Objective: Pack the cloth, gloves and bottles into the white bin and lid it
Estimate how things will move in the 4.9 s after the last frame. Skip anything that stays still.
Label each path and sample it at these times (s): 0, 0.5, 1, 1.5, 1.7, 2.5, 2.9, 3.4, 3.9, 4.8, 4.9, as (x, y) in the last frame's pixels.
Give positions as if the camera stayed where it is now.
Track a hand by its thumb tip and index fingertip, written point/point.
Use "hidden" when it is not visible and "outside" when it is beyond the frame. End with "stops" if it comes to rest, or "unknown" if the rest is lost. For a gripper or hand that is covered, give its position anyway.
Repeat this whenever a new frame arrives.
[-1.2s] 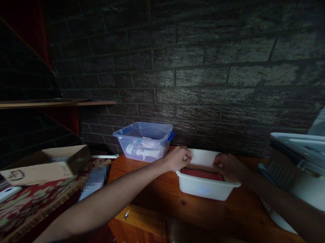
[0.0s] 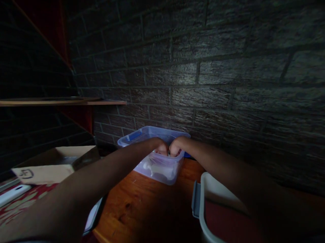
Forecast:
white disposable glove: hidden (167, 153) (185, 125) (263, 162) (286, 190) (312, 217) (304, 209) (311, 199) (291, 200) (270, 186) (274, 187)
white disposable glove: hidden (165, 153) (181, 128) (254, 163) (275, 189) (278, 205) (275, 197) (260, 195) (247, 201) (263, 198) (266, 199)
left hand: (174, 152)/(174, 151) (171, 145)/(171, 145) (198, 108)/(197, 108) (273, 119)/(260, 116) (280, 144)/(261, 131) (279, 158)/(273, 147) (258, 144)/(250, 160) (286, 164)/(260, 157) (259, 146)/(242, 159) (272, 147)/(276, 143) (274, 148)/(278, 141)
right hand: (169, 156)/(170, 154) (164, 145)/(165, 143) (195, 99)/(190, 105) (264, 107)/(254, 112) (287, 131)/(262, 123) (308, 146)/(290, 152) (301, 147)/(282, 163) (312, 140)/(288, 151) (315, 142)/(290, 154) (264, 163)/(273, 131) (266, 162)/(271, 134)

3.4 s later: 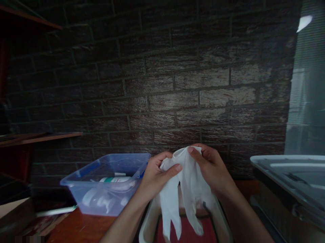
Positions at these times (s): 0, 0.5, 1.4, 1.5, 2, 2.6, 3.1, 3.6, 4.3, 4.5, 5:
white disposable glove: (194, 186) (183, 191) (172, 185) (174, 185) (192, 187) (193, 204) (175, 183) (160, 166) (158, 181) (167, 181) (187, 190)
white disposable glove: (170, 194) (161, 203) (166, 195) (166, 195) (173, 199) (163, 205) (156, 193) (145, 193) (147, 206) (154, 208) (154, 204)
left hand: (182, 166)/(177, 164) (171, 157)/(165, 169) (171, 157)/(180, 153) (172, 158)/(180, 151) (165, 152)/(168, 150) (180, 162)/(184, 159) (154, 142)/(157, 149) (137, 139)/(142, 144) (150, 143)/(152, 149) (173, 156)/(174, 164) (175, 158)/(174, 164)
right hand: (188, 148)/(186, 157) (187, 150)/(184, 158) (170, 169)/(178, 145) (171, 168)/(177, 147) (184, 154)/(178, 160) (172, 167)/(178, 187) (167, 181)/(171, 192) (168, 185)/(171, 195) (179, 201)/(181, 170) (173, 181)/(173, 168) (182, 156)/(179, 162)

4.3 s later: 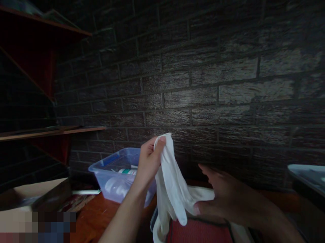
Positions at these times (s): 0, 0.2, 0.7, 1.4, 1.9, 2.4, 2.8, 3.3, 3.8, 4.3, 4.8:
white disposable glove: (174, 179) (183, 180) (206, 193) (199, 185) (204, 178) (223, 184) (219, 199) (222, 202) (228, 199) (223, 174) (217, 197)
white disposable glove: (162, 202) (170, 206) (169, 202) (172, 192) (176, 189) (178, 184) (185, 184) (199, 193) (201, 183) (200, 188) (190, 185)
left hand: (166, 138)/(168, 145) (190, 155)/(190, 163) (192, 157)/(190, 162) (188, 151)/(187, 156) (190, 154)/(188, 148) (181, 153)/(180, 138) (191, 152)/(192, 138) (191, 152)/(194, 149) (188, 151)/(186, 143) (191, 154)/(189, 140) (190, 148)/(200, 146)
right hand: (196, 203)/(197, 170) (190, 181)/(189, 167) (200, 155)/(196, 161) (205, 149)/(201, 159) (210, 147)/(205, 156) (217, 149)/(209, 148) (191, 166)/(194, 170) (202, 155)/(197, 163) (205, 150)/(202, 151) (206, 150)/(204, 154) (192, 166)/(198, 157)

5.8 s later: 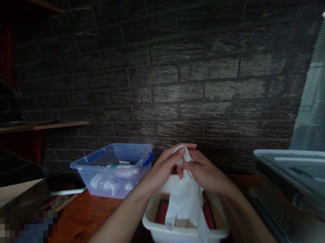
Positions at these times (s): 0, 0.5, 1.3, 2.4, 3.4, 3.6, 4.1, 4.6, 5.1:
white disposable glove: (199, 199) (197, 199) (195, 208) (210, 194) (203, 182) (199, 171) (192, 182) (191, 179) (182, 172)
white disposable glove: (184, 189) (188, 192) (167, 160) (152, 169) (168, 167) (168, 169) (169, 171) (177, 180) (175, 173)
left hand: (186, 149)/(196, 147) (181, 147)/(186, 153) (146, 128)/(150, 135) (156, 134)/(159, 137) (167, 139)/(166, 140) (167, 139)/(163, 133) (171, 145)/(179, 144) (188, 160)/(189, 152) (179, 145)/(182, 141)
right hand: (180, 167)/(180, 173) (177, 151)/(183, 174) (169, 176)/(176, 191) (181, 159)/(184, 156) (187, 142)/(188, 144) (198, 134)/(189, 139) (188, 143)/(187, 157) (185, 147)/(185, 148) (184, 148)/(186, 150)

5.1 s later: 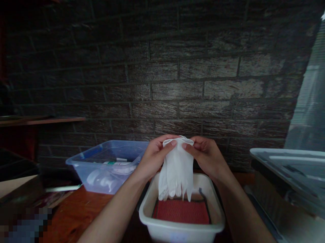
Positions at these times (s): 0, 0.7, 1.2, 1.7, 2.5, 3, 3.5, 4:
white disposable glove: (173, 170) (172, 172) (174, 173) (172, 169) (181, 171) (172, 173) (177, 172) (173, 173)
left hand: (177, 143)/(180, 139) (176, 141)/(179, 138) (176, 141)/(177, 137) (174, 141)/(175, 135) (175, 141)/(174, 139) (175, 140)/(174, 139) (175, 142)/(175, 141) (172, 140)/(170, 136)
right hand: (183, 145)/(184, 148) (184, 144)/(185, 145) (183, 144)/(185, 145) (183, 146)/(179, 147) (187, 140)/(187, 136) (185, 143)/(186, 139) stops

